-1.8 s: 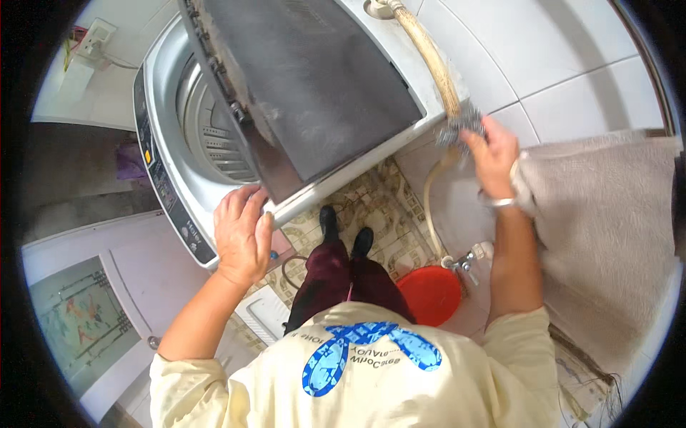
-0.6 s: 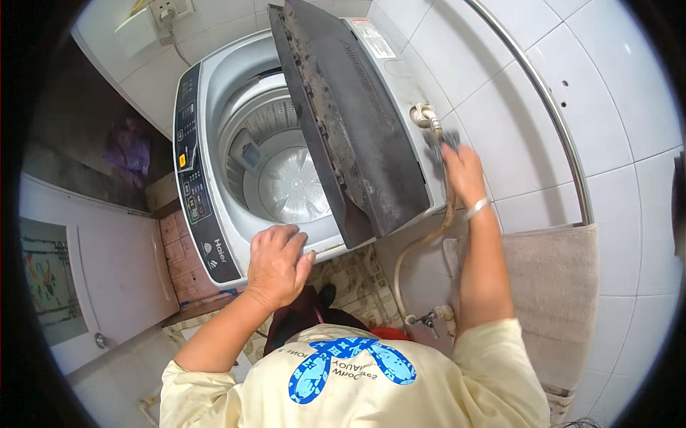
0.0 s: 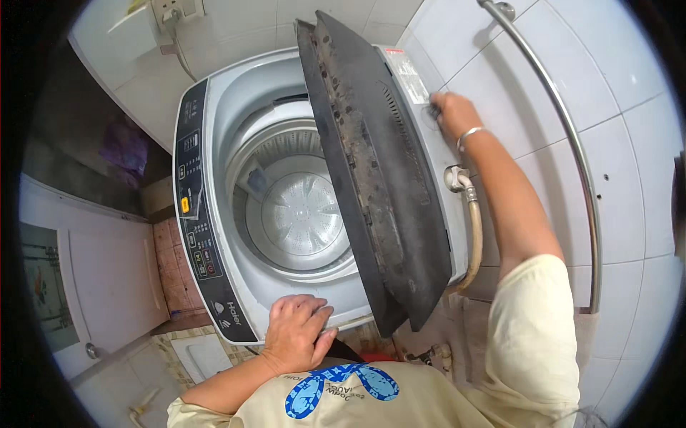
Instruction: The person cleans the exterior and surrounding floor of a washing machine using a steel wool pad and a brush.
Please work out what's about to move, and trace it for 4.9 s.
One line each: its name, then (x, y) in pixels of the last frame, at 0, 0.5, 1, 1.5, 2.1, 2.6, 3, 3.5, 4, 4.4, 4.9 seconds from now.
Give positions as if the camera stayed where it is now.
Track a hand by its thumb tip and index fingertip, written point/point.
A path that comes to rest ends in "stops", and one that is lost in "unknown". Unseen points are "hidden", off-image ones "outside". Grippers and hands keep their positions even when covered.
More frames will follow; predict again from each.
steel wool pad: (433, 108) (370, 159) (455, 125) (510, 219) (519, 207) (373, 267) (329, 108) (332, 158) (392, 61) (386, 59) (412, 79)
dark folding washing machine lid: (375, 177) (359, 174) (377, 168) (423, 157) (429, 149) (316, 187) stops
left hand: (330, 333)/(330, 312) (333, 258)/(331, 223) (378, 238)/(358, 189) (416, 167)/(408, 182) (412, 162)/(402, 167) (230, 228)/(220, 222) (241, 275)/(224, 240) (228, 234)/(214, 193) (231, 236)/(218, 193) (229, 239)/(215, 195) (226, 241)/(211, 198)
right hand: (443, 116)/(436, 111) (387, 156)/(372, 137) (466, 135)/(453, 113) (514, 232)/(517, 203) (517, 220)/(515, 195) (390, 276)/(388, 258) (338, 112)/(341, 109) (345, 164)/(333, 147) (388, 61)/(396, 63) (384, 65)/(386, 66) (425, 86)/(424, 86)

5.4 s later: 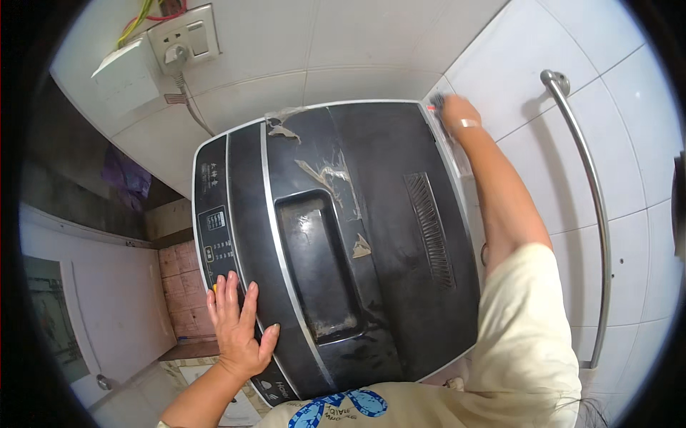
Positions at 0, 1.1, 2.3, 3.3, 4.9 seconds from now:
steel wool pad: (437, 104) (460, 202) (466, 324) (373, 384) (310, 369)
left hand: (272, 327)/(252, 286) (271, 315)/(254, 280) (268, 360)/(259, 337) (285, 377)/(306, 369) (283, 316)/(306, 306)
right hand: (449, 110)/(450, 111) (472, 207)/(471, 206) (464, 326)/(467, 316) (388, 399)/(393, 388) (307, 370)/(312, 370)

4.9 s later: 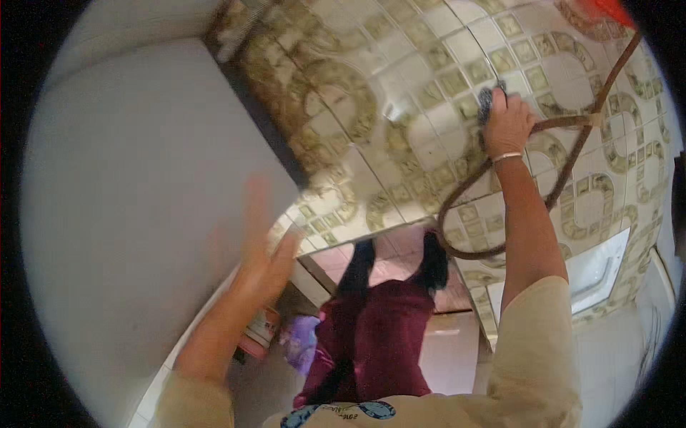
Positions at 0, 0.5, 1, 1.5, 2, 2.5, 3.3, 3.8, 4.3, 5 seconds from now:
steel wool pad: (488, 102) (487, 109) (343, 133) (234, 184) (243, 205) (93, 282) hidden (288, 307) (278, 361) (225, 268)
left hand: (311, 203)/(274, 158) (402, 148)/(346, 106) (319, 293)/(304, 270) (272, 329)/(267, 319) (270, 328)/(266, 317) (261, 342)/(259, 328) (263, 350)/(261, 332) (230, 321)/(241, 306) (268, 354)/(273, 346) (209, 268)/(209, 257)
right hand: (489, 110)/(489, 96) (494, 115)/(494, 98) (359, 132)/(350, 107) (223, 179)/(217, 172) (235, 206)/(231, 192) (85, 278)/(71, 258) unknown

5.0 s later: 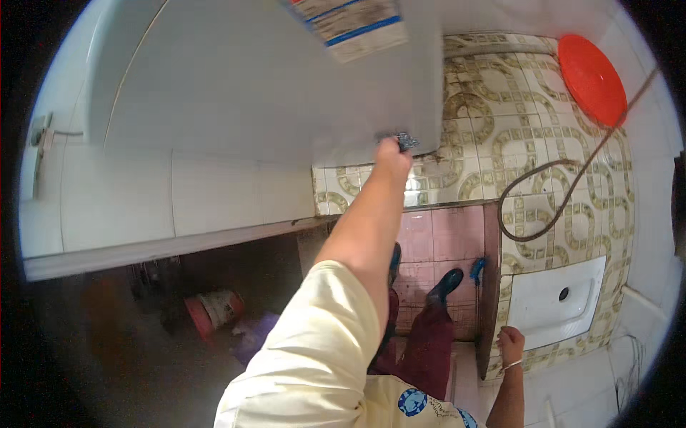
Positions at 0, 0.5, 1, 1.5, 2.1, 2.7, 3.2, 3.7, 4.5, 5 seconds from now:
steel wool pad: (403, 141) (427, 191) (316, 193) (366, 173) (423, 177) (468, 242) (465, 269) (476, 254) (469, 238) (480, 222)
blue long-handled brush: (477, 270) (477, 270) (477, 270) (477, 270) (477, 270) (477, 270) (477, 270) (483, 294) (492, 154) (474, 107)
left hand: (392, 132)/(393, 130) (424, 188)/(427, 184) (318, 192)/(318, 189) (368, 177)/(365, 175) (422, 180)/(417, 177) (467, 245)/(469, 241) (462, 269)/(462, 267) (477, 256)/(476, 255) (472, 241)/(471, 241) (482, 225)/(481, 224)
right hand: (502, 332)/(501, 329) (492, 273)/(491, 268) (475, 288)/(475, 285) (461, 295)/(460, 291) (464, 290)/(462, 288) (513, 273)/(514, 274) (468, 280)/(472, 280) (488, 320)/(499, 312) (496, 177)/(501, 156) (487, 139)/(487, 119)

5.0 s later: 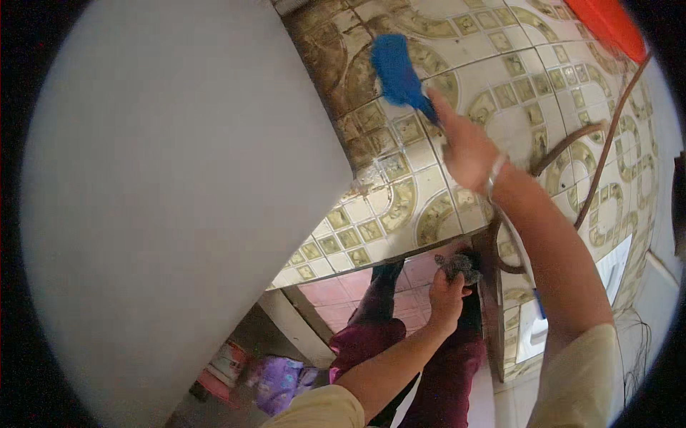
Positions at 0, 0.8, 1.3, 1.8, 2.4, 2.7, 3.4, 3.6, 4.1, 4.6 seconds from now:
steel wool pad: (458, 266) (419, 264) (426, 251) (445, 251) (450, 243) (444, 243) (435, 248) (446, 253) (453, 251) (451, 239)
blue long-handled brush: (397, 71) (354, 141) (376, 151) (384, 154) (369, 14) (395, 92) (390, 199) (383, 156) (324, 35) (299, 14)
left hand: (462, 274)/(460, 267) (421, 266)/(419, 262) (432, 253)/(429, 247) (442, 253)/(440, 248) (450, 249)/(446, 242) (445, 249)/(442, 242) (438, 251)/(435, 246) (444, 256)/(443, 251) (453, 253)/(452, 248) (451, 244)/(450, 239)
right hand: (444, 136)/(435, 91) (395, 181)/(382, 156) (441, 167)/(413, 152) (434, 146)/(451, 141) (405, 31)/(414, 33) (448, 98)/(461, 98) (435, 201)/(455, 200) (431, 149)/(451, 151) (398, 77)/(390, 68) (348, 52)/(339, 49)

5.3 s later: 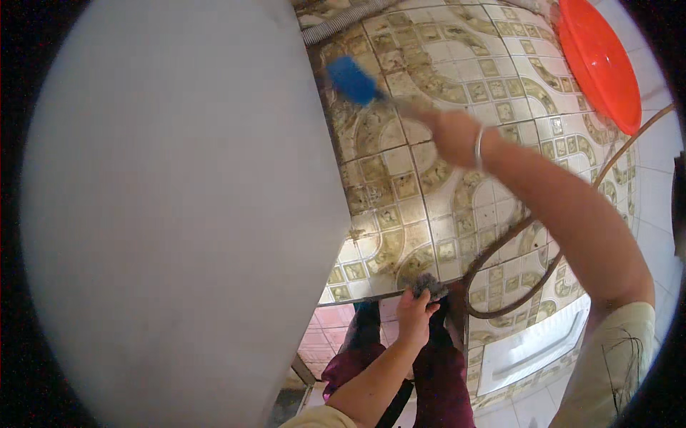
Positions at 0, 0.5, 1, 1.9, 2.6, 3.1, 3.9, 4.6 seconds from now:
steel wool pad: (428, 287) (440, 286) (438, 284) (435, 288) (444, 297) (357, 350) (348, 366) (361, 363)
blue long-handled brush: (353, 80) (430, 40) (353, 61) (363, 134) (373, 157) (373, 291) (377, 244) (435, 255)
left hand: (427, 291)/(424, 286) (438, 290)/(437, 286) (439, 288)/(437, 284) (438, 292)/(436, 289) (445, 302)/(444, 298) (360, 353)/(357, 347) (347, 371)/(344, 366) (360, 368)/(361, 359)
right hand: (444, 135)/(410, 107) (508, 103)/(481, 70) (440, 94)/(406, 70) (451, 174)/(420, 151) (448, 222)/(429, 189) (448, 336)/(439, 321) (437, 276)/(433, 269) (481, 311)/(480, 302)

